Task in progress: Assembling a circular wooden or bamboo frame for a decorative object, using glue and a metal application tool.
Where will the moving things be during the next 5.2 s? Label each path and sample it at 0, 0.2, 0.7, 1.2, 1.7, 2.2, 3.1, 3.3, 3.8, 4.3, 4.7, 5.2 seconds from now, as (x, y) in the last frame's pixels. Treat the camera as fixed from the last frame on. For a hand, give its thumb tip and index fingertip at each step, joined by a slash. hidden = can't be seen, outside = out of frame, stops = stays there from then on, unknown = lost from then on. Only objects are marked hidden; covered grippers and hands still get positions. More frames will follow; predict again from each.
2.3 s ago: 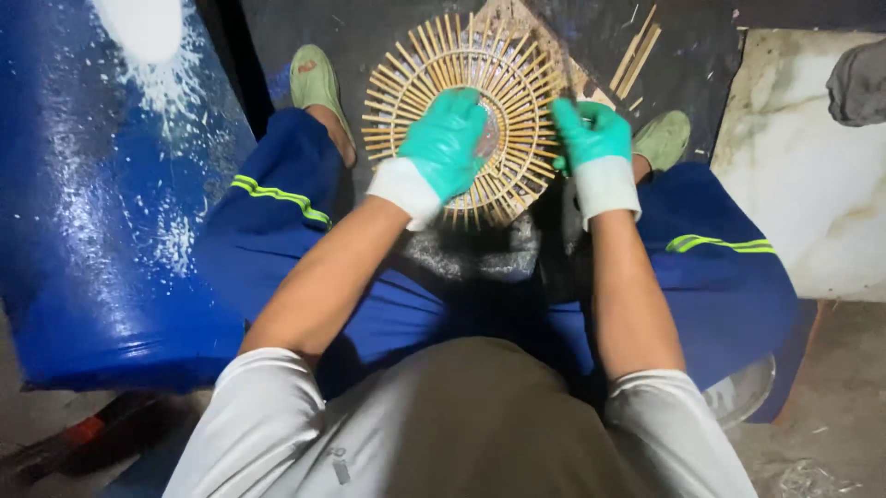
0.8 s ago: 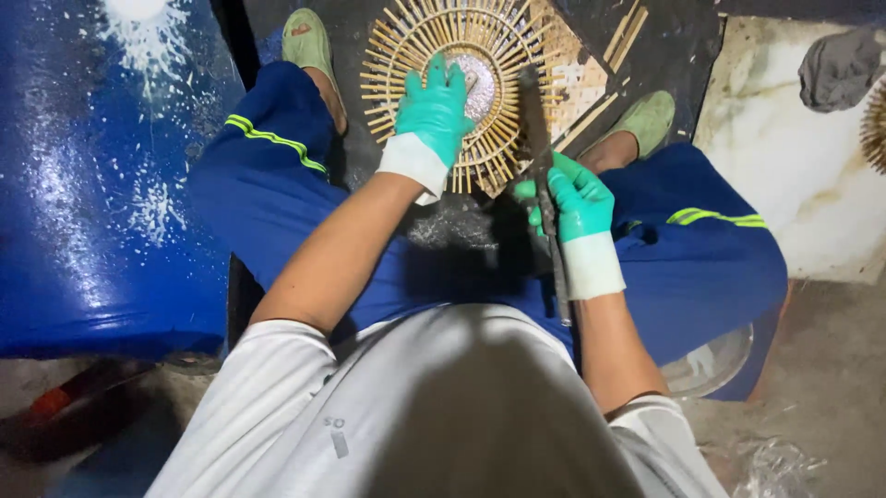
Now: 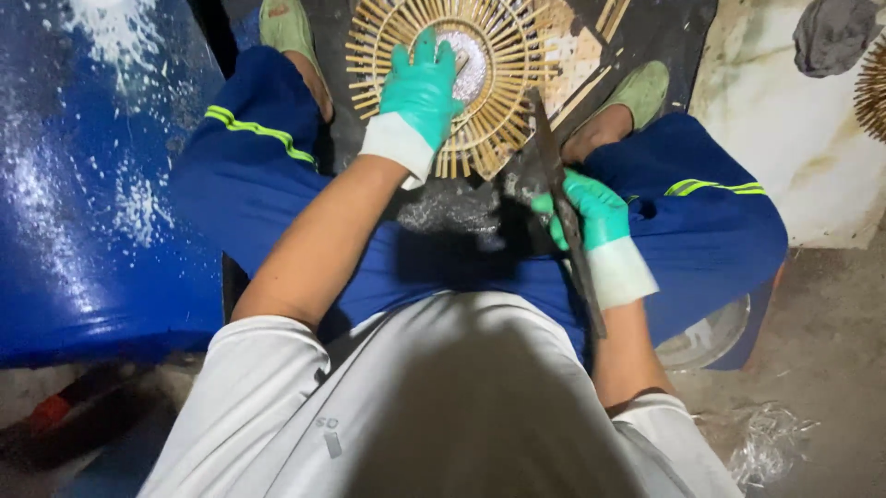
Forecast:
round bamboo spoke frame: (451, 69) (448, 71) (446, 73) (441, 72) (440, 66) (437, 66) (436, 46) (437, 54) (442, 51) (442, 45) (441, 56) (444, 50)
long dark metal blade tool: (563, 208) (563, 213) (559, 207) (550, 179) (552, 189) (559, 196) (561, 156) (563, 183) (543, 161) (556, 169) (554, 180) (549, 181)
left hand: (458, 110)/(444, 46) (456, 116)/(443, 52) (450, 116)/(445, 55) (446, 112)/(448, 54) (446, 107)/(448, 49) (439, 109)/(444, 54) (445, 84)/(430, 12) (445, 90)/(432, 14) (449, 86)/(451, 16) (448, 91)/(456, 19) (442, 90)/(458, 20) (435, 88)/(467, 35)
right hand: (582, 182)/(568, 171) (579, 191)/(563, 181) (571, 181)/(555, 178) (560, 163)/(547, 161) (559, 170)/(543, 163) (567, 177)/(550, 170) (568, 139)/(552, 131) (571, 156)/(549, 151) (554, 144)/(537, 134) (566, 152)/(551, 143) (564, 153)/(543, 151) (562, 163)/(543, 158)

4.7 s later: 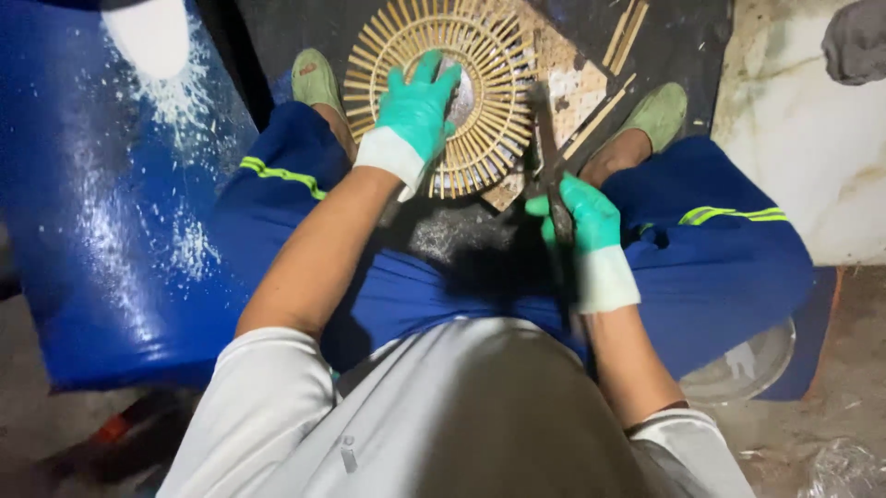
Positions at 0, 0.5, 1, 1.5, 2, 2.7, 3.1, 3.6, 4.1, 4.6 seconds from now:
round bamboo spoke frame: (442, 94) (445, 88) (439, 93) (447, 86) (453, 94) (459, 108) (454, 116) (449, 106) (443, 114) (438, 111)
long dark metal blade tool: (558, 205) (553, 205) (553, 230) (555, 219) (633, 236) (613, 237) (625, 235) (609, 227) (612, 224) (616, 141)
left hand: (445, 124)/(456, 60) (438, 122)/(466, 72) (455, 128)/(455, 64) (444, 126)/(472, 69) (438, 130)/(478, 97) (462, 140)/(459, 77) (462, 134)/(469, 90) (452, 143)/(466, 100) (443, 152)/(449, 100) (445, 139)/(440, 82)
right hand: (565, 178)/(546, 176) (564, 187)/(547, 183) (564, 210)/(549, 202) (571, 195)/(551, 191) (637, 203)/(626, 186) (539, 207)/(524, 190) (552, 188)/(545, 172) (540, 196)/(531, 177) (545, 189)/(535, 170) (584, 159)/(581, 126)

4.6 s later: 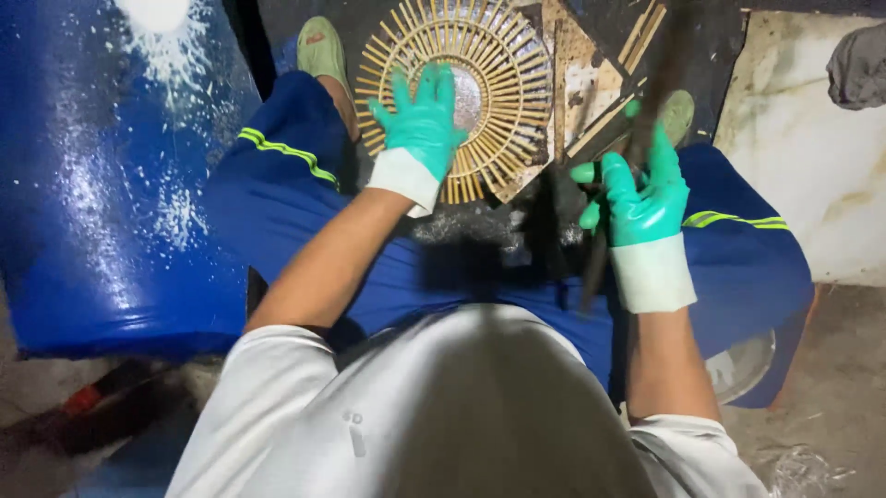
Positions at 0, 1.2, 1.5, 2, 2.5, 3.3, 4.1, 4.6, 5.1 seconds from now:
round bamboo spoke frame: (454, 98) (449, 85) (447, 88) (447, 83) (450, 75) (457, 75) (478, 76) (485, 90) (482, 102)
long dark metal blade tool: (640, 145) (538, 184) (543, 188) (564, 202) (560, 187) (564, 198) (637, 202) (641, 212) (643, 224)
left hand: (458, 128)/(459, 69) (459, 125)/(446, 55) (449, 123)/(447, 56) (443, 117)/(461, 53) (437, 114)/(469, 62) (442, 114)/(477, 70) (486, 113)/(475, 42) (479, 110)/(495, 80) (483, 132)/(492, 102)
right hand: (606, 161)/(605, 127) (559, 159)/(540, 162) (546, 169)/(528, 177) (569, 175)/(549, 186) (569, 176)/(547, 173) (572, 184)/(546, 179) (590, 149)/(594, 129) (581, 173)/(577, 156) (582, 188)/(572, 170)

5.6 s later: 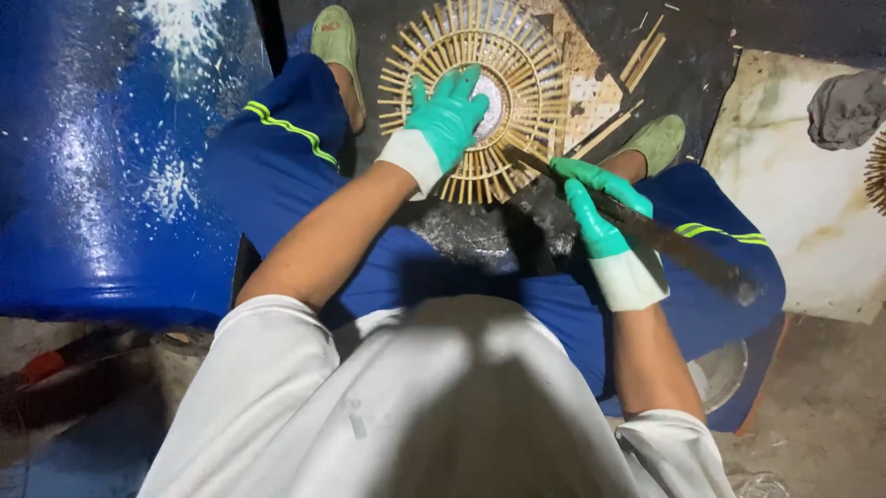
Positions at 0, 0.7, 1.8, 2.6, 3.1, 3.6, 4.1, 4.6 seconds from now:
round bamboo spoke frame: (473, 102) (460, 88) (463, 68) (471, 61) (471, 61) (477, 56) (482, 57) (493, 52)
long dark metal blade tool: (630, 219) (586, 211) (573, 187) (654, 64) (608, 94) (614, 75) (637, 88) (649, 83)
flat wooden glue stick: (562, 104) (562, 104) (562, 104) (562, 74) (536, 83) (559, 83) (575, 90) (590, 85)
left hand: (469, 135)/(479, 103) (466, 121)/(468, 55) (463, 104)/(467, 43) (497, 50)/(495, 3) (504, 74)/(507, 34) (484, 90)/(479, 33) (482, 82)/(493, 32) (505, 92)/(510, 19)
right hand: (572, 184)/(567, 162) (588, 163)/(598, 129) (583, 133)/(593, 140) (618, 94)/(634, 95) (580, 96)/(578, 108) (590, 87)/(606, 92) (609, 98)/(617, 104) (624, 88)/(637, 101)

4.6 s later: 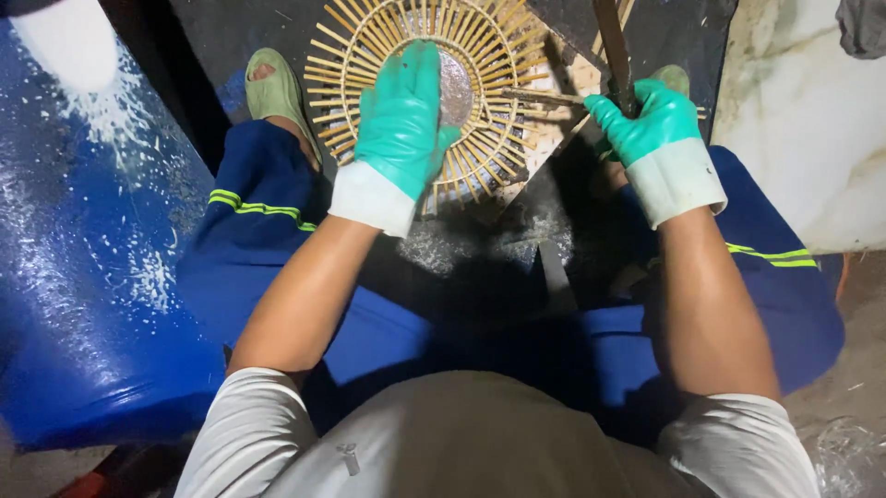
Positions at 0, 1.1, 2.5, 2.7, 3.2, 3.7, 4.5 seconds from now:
round bamboo spoke frame: (425, 93) (411, 122) (405, 136) (408, 138) (362, 108) (422, 132) (415, 123)
long dark metal blade tool: (623, 83) (632, 75) (530, 112) stops
flat wooden glue stick: (551, 97) (563, 41) hidden hidden hidden hidden hidden
left hand: (452, 134)/(433, 53) (430, 159)/(403, 92) (396, 163)/(373, 104) (443, 241)/(427, 182) (274, 185)/(280, 154) (338, 148)/(326, 127) (425, 161)/(424, 96)
right hand: (590, 103)/(611, 112) (580, 86)/(588, 96) (450, 109)/(475, 146) (538, 107)/(544, 136) (616, 105)/(625, 72) (486, 133)/(500, 136) (490, 123)/(519, 115)

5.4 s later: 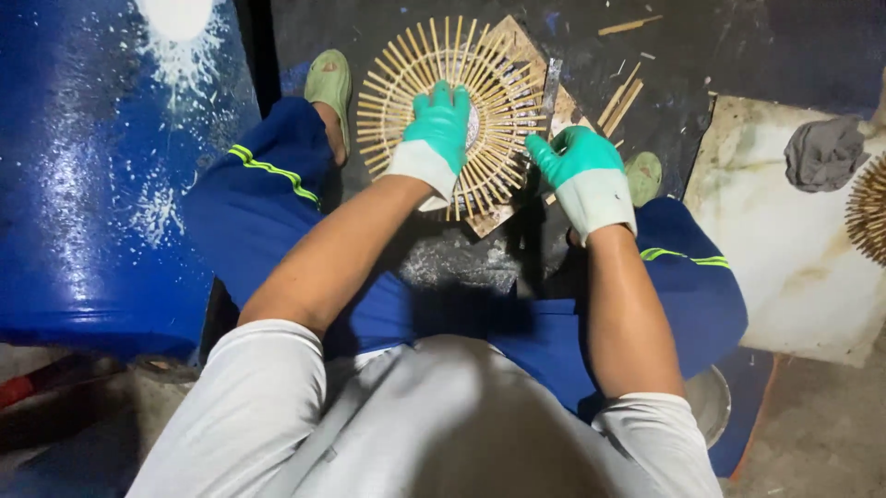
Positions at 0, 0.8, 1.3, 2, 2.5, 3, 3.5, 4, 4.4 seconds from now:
round bamboo spoke frame: (451, 119) (449, 105) (457, 152) (456, 149) (451, 115) (444, 103) (450, 126) stops
left hand: (457, 153)/(459, 88) (454, 142)/(456, 71) (451, 173)/(478, 136) (454, 172)/(473, 139) (448, 128)/(457, 116) (359, 76)/(380, 63) (355, 131)/(358, 138) (446, 119)/(433, 38) (447, 139)/(427, 48)
right hand: (529, 145)/(556, 161) (560, 164)/(583, 165) (533, 154)/(566, 145) (514, 148)/(544, 156) (540, 134)/(541, 154) (538, 125)/(520, 128) (561, 89)/(555, 89) (500, 95)/(521, 111) (493, 58)/(516, 74)

